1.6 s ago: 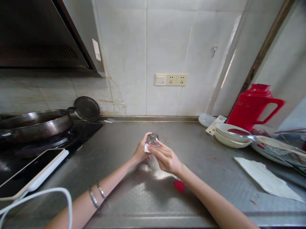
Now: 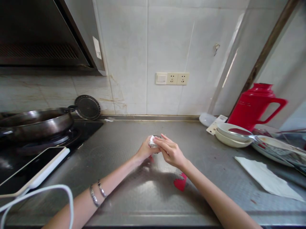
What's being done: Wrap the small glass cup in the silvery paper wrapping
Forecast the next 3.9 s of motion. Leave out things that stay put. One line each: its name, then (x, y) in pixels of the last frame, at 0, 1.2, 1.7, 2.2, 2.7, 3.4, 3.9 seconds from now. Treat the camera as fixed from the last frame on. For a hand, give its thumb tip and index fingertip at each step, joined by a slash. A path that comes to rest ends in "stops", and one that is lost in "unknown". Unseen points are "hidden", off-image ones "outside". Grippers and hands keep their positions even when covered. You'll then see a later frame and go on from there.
small clear glass cup: (153, 142) (154, 141) (156, 140) hidden hidden (150, 137) (151, 140)
small silvery-white paper piece: (152, 140) (160, 134) (157, 132) (157, 131) (154, 134) (153, 138) (155, 137)
left hand: (163, 149)/(158, 141) (159, 148)/(157, 136) (153, 131)/(161, 139) unknown
right hand: (161, 147)/(152, 142) (166, 136)/(161, 133) (161, 142)/(157, 131) (162, 145)/(157, 131) (160, 146)/(154, 135) (163, 147)/(153, 140) (164, 145)/(155, 138)

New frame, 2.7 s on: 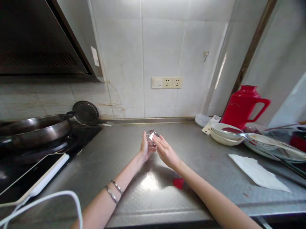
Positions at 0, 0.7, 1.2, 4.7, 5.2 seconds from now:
small silvery-white paper piece: (152, 136) (151, 140) (153, 139) (149, 143) (147, 144)
right hand: (157, 147)/(151, 138) (160, 148)/(151, 142) (161, 146)/(153, 140) (159, 150)/(148, 144) (155, 153)/(147, 147)

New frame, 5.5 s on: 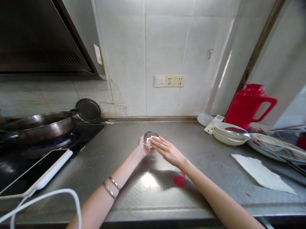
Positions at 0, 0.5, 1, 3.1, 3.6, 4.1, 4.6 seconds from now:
small clear glass cup: (150, 139) (148, 139) (157, 144) hidden (151, 141) (158, 144) (158, 146)
small silvery-white paper piece: (149, 142) (151, 139) (158, 136) (148, 145) (153, 141) (161, 131) (156, 136)
left hand: (150, 136)/(153, 139) (149, 135)/(153, 138) (152, 135)/(160, 145) unknown
right hand: (157, 151)/(149, 145) (164, 146)/(154, 140) (165, 142)/(157, 136) (160, 149)/(148, 146) (164, 145)/(154, 143) (168, 136)/(163, 132) (164, 142)/(156, 140)

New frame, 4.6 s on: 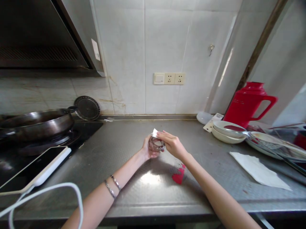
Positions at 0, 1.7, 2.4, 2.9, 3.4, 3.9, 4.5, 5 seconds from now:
small clear glass cup: (157, 143) (151, 138) (153, 141) (149, 138) (151, 138) (151, 137) (154, 137) (159, 140)
small silvery-white paper piece: (155, 133) (146, 141) (151, 136) (149, 138) (150, 137) (161, 130) (165, 132) (165, 135)
left hand: (153, 134)/(162, 142) (147, 134)/(153, 138) (149, 134)/(156, 140) (146, 132)/(153, 136) (147, 132)/(154, 139) (144, 129)/(154, 133) (159, 139)/(150, 127) (166, 150)/(155, 127)
right hand: (163, 139)/(155, 137) (156, 146)/(146, 146) (159, 141)/(150, 140) (159, 142)/(151, 140) (159, 142)/(150, 140) (166, 131)/(163, 130) (168, 130)/(167, 130) (166, 132)/(162, 135)

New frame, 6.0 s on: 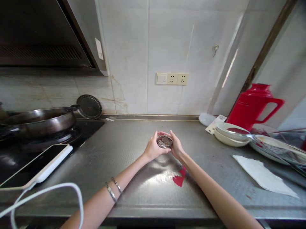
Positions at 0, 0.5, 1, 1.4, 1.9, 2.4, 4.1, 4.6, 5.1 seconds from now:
left hand: (171, 150)/(158, 131) (169, 150)/(155, 132) (169, 153)/(166, 139) (169, 152)/(164, 139) (166, 148)/(159, 136) (167, 147)/(162, 136) (166, 146)/(158, 133) (165, 146)/(157, 134) (166, 144)/(160, 133)

